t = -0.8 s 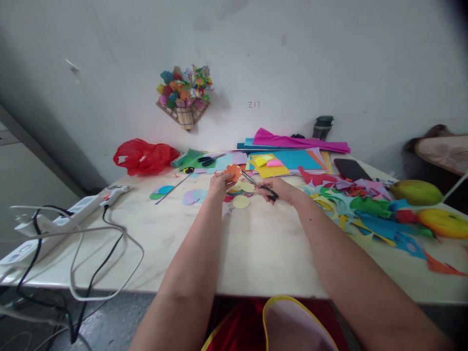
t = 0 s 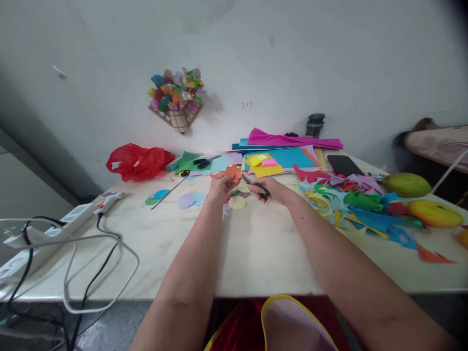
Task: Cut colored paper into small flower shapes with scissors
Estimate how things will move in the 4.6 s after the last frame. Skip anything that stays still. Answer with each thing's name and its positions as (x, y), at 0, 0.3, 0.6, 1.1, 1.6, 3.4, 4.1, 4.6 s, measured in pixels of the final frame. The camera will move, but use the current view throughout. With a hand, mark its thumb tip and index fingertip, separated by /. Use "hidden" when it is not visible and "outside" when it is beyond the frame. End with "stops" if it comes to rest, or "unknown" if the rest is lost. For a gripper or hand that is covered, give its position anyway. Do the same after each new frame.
black-handled scissors: (254, 185) (254, 185) (254, 185) (253, 185) (253, 185) (256, 196) stops
small orange paper flower: (233, 175) (233, 174) (233, 174) (233, 174) (232, 175) (229, 185) stops
left hand: (235, 175)/(232, 174) (235, 176)/(232, 174) (236, 175)/(232, 174) (234, 175)/(231, 173) (234, 175)/(230, 173) (231, 184)/(229, 180) (233, 188)/(231, 185) (233, 188)/(233, 186)
right hand: (246, 189)/(254, 192) (245, 188)/(254, 192) (245, 189)/(253, 191) (245, 190)/(252, 190) (245, 189)/(251, 190) (253, 206)/(257, 202) (253, 208)/(255, 204) (253, 208)/(254, 204)

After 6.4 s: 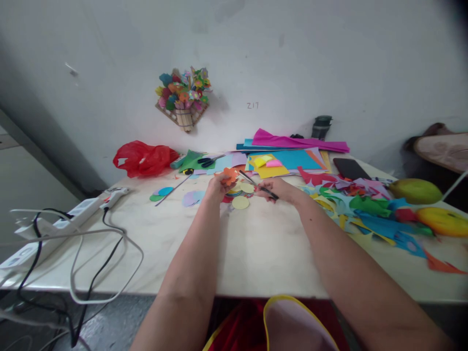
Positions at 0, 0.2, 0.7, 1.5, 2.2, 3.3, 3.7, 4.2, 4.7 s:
black-handled scissors: (259, 185) (262, 174) (263, 173) (263, 173) (259, 186) stops
small orange paper flower: (230, 176) (233, 176) (244, 179) (243, 179) (240, 178) stops
left hand: (230, 177)/(229, 173) (233, 177)/(232, 173) (244, 180)/(241, 178) (243, 180)/(240, 178) (237, 180)/(238, 174) stops
right hand: (253, 196)/(258, 194) (253, 184)/(258, 179) (251, 180)/(258, 175) (253, 178)/(258, 175) (251, 190)/(257, 193) stops

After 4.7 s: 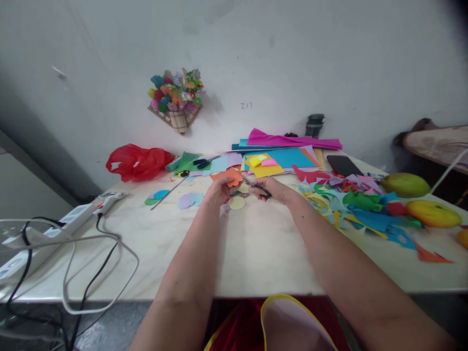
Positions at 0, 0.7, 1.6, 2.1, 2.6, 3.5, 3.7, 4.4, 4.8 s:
left hand: (232, 180)/(235, 173) (234, 178)/(235, 175) (236, 177)/(235, 177) (237, 176)/(236, 178) (237, 176)/(237, 177) (238, 177)/(234, 179) stops

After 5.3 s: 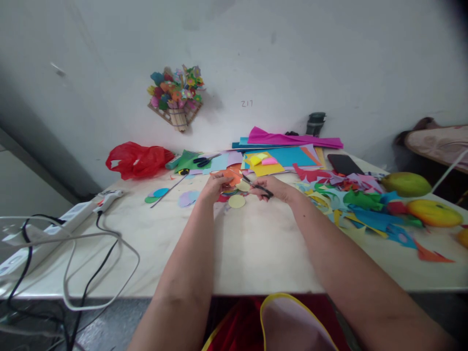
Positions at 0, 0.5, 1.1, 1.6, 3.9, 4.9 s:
right hand: (248, 193)/(252, 193) (251, 196)/(255, 195) (250, 201)/(254, 198) (249, 203)/(253, 201) (246, 202)/(251, 201) (250, 190)/(252, 186)

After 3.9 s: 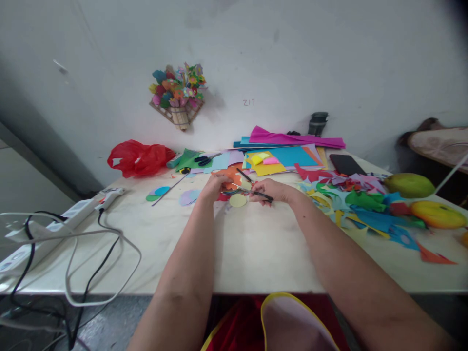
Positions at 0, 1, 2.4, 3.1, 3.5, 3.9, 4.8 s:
black-handled scissors: (253, 193) (258, 180) (262, 169) (263, 168) (265, 168) (261, 168) (256, 175)
small orange paper flower: hidden (225, 174) (243, 176) (244, 176) (247, 177) (248, 180) (234, 169)
right hand: (247, 201)/(252, 200) (251, 189)/(254, 185) (252, 175)/(257, 170) (251, 175)/(258, 171) (252, 172)/(260, 169) (251, 176)/(257, 171) (248, 183)/(252, 181)

